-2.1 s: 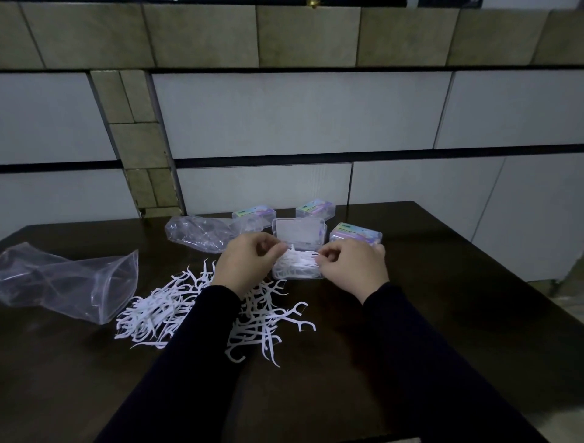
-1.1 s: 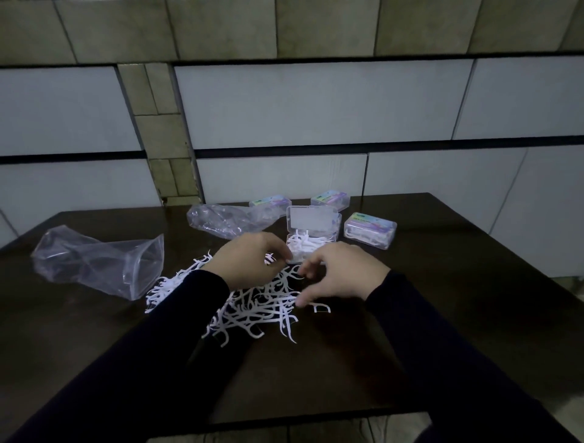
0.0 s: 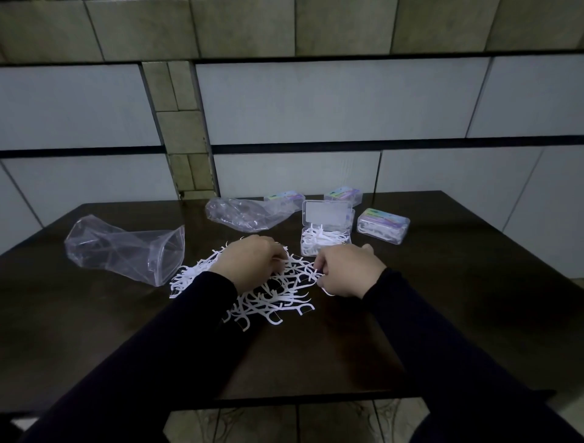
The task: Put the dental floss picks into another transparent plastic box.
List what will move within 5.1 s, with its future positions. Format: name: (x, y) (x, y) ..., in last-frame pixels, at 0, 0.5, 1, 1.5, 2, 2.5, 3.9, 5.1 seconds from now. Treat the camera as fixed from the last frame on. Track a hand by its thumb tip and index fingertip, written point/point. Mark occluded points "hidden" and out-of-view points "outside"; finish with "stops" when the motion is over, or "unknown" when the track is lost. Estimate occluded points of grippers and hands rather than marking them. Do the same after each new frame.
a few white floss picks: hidden (286, 259) (294, 226) (314, 197) (327, 212) (330, 228) (325, 238) hidden
left hand: (284, 260)/(288, 255) (284, 254)/(286, 250) (291, 230)/(290, 226) (315, 204)/(313, 200) (324, 220)/(328, 216) (325, 221)/(323, 218) (296, 216)/(303, 211) (323, 242)/(321, 234)
right hand: (322, 274)/(316, 267) (322, 263)/(318, 263) (323, 233)/(318, 233) (319, 217)/(314, 218) (319, 227)/(327, 224) (340, 225)/(337, 224) (340, 225)/(345, 218) (338, 250)/(349, 232)

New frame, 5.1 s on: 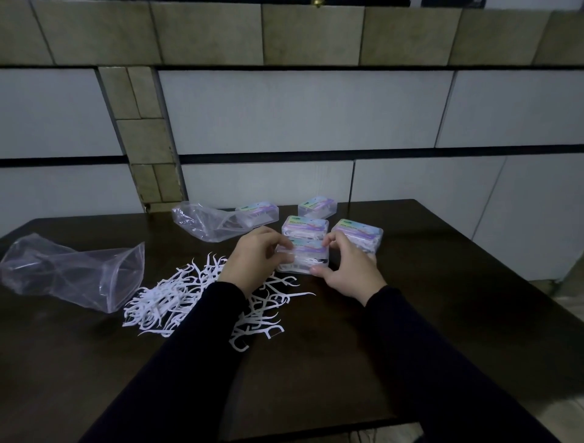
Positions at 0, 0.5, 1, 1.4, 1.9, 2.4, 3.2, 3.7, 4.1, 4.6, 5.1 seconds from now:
clear plastic floss box with pastel label: (304, 256) (305, 256) (321, 252) (324, 252) (330, 249) (328, 249) (327, 250) (320, 236) stops
left hand: (294, 257)/(292, 248) (296, 260)/(295, 255) (314, 257)/(304, 255) (318, 257)/(317, 247) (322, 249)/(319, 246) (318, 254)/(320, 242) (316, 253)/(316, 244) (314, 212)/(312, 211) (318, 201)/(311, 194) (316, 200)/(309, 194) (326, 207)/(319, 189)
right hand: (310, 265)/(322, 245) (312, 263)/(324, 245) (325, 259)/(336, 243) (324, 258)/(336, 244) (332, 257)/(336, 243) (331, 253)/(334, 244) (331, 251)/(333, 240) (337, 207)/(334, 201) (336, 205)/(337, 206) (331, 197)/(335, 188) (328, 206)/(341, 194)

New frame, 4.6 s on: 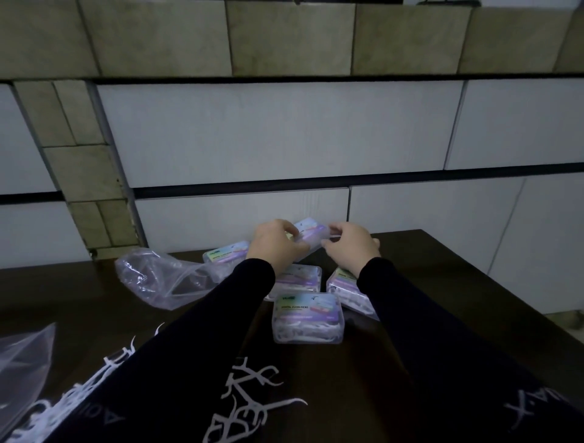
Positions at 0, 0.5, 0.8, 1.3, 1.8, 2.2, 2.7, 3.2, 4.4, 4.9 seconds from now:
clear plastic floss box with pastel label: (310, 235) (312, 249) (319, 324) (307, 344) (312, 329) (316, 329) (319, 328) (308, 324) (311, 320) (311, 320)
left hand: (305, 241)/(296, 232) (317, 264)/(307, 235) (323, 331)/(323, 300) (303, 344)/(307, 321) (330, 351)/(312, 318) (332, 339)/(323, 315) (324, 300)/(321, 282) (280, 277)/(279, 271) (145, 348)/(153, 354) (84, 402)/(63, 412)
right hand: (324, 236)/(329, 222) (320, 261)/(338, 241) (331, 336)/(349, 294) (311, 366)/(325, 316) (310, 349)/(335, 300) (310, 349)/(333, 301) (310, 353)/(331, 306) (311, 352)/(336, 305) (194, 388)/(201, 345) (121, 432)/(147, 364)

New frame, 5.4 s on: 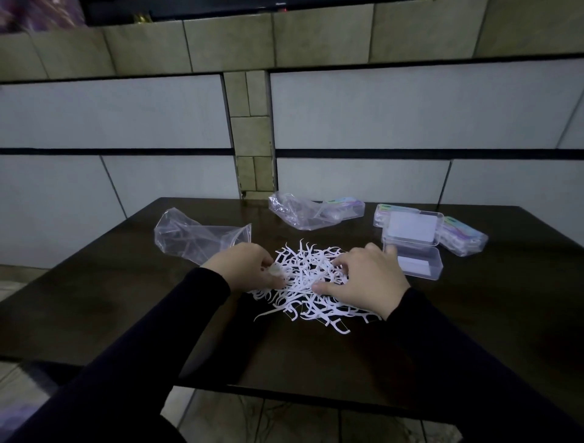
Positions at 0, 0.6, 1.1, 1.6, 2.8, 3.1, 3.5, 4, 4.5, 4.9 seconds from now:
bunch of white floss picks: hidden hidden (307, 268) (311, 263) (329, 221) (330, 225) (340, 209) (383, 207) (418, 220) (416, 249)
left hand: (290, 283)/(273, 272) (288, 273)/(277, 266) (287, 264)/(281, 260) (289, 252)/(280, 258) (302, 217)/(297, 224) (302, 220)/(295, 233) (309, 207)/(303, 220) (356, 202)/(351, 208) (391, 221)/(381, 227) (402, 238)/(394, 239)
right hand: (308, 279)/(331, 262) (311, 274)/(327, 261) (320, 269)/(343, 269) (324, 267)/(341, 266) (337, 234)/(340, 241) (341, 236)/(345, 244) (351, 223)/(351, 222) (408, 216)/(410, 215) (434, 222)/(434, 227) (429, 234)/(429, 238)

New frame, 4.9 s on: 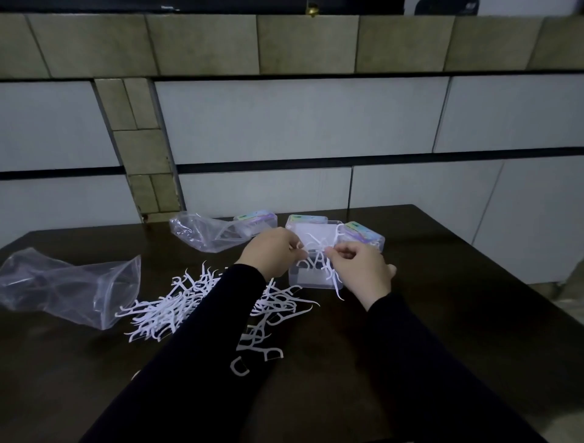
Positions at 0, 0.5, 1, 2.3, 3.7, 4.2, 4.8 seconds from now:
bunch of white floss picks: (321, 258) (323, 256) (315, 260) (319, 269) hidden (323, 272) (323, 274)
left hand: (306, 250)/(301, 251) (319, 261)/(312, 252) (301, 261)/(301, 261) (310, 263)/(312, 262) (334, 257)/(338, 256) (306, 256)/(308, 254) (299, 258)/(310, 262)
right hand: (330, 242)/(333, 246) (326, 248)/(332, 254) (314, 259)/(331, 258) (325, 257)/(324, 253) (326, 278)/(330, 245) stops

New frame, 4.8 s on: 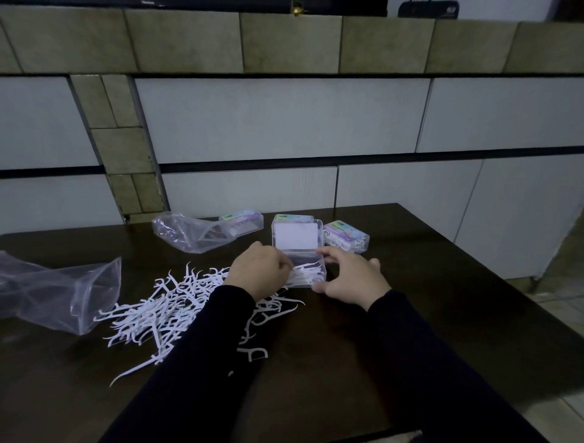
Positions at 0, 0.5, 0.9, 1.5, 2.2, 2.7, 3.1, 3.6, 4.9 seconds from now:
bunch of white floss picks: (306, 273) (289, 277) stops
small bunch of white floss picks: hidden hidden hidden (229, 291) (239, 291) (241, 283) (241, 263) (251, 249) (297, 246)
left hand: (284, 258)/(296, 262) (267, 259)/(278, 260) (222, 279)/(229, 271) (213, 301)/(224, 277) (219, 290)/(228, 282) (219, 277)/(224, 274) (220, 263)/(222, 264) (237, 254)/(239, 254) (291, 243)/(293, 248)
right hand: (310, 280)/(317, 243) (279, 273)/(282, 252) (244, 285)/(246, 270) (232, 305)/(246, 283) (255, 294)/(259, 288) (255, 282)/(255, 276) (259, 265)/(260, 268) (275, 253)/(272, 256) (305, 234)/(304, 239)

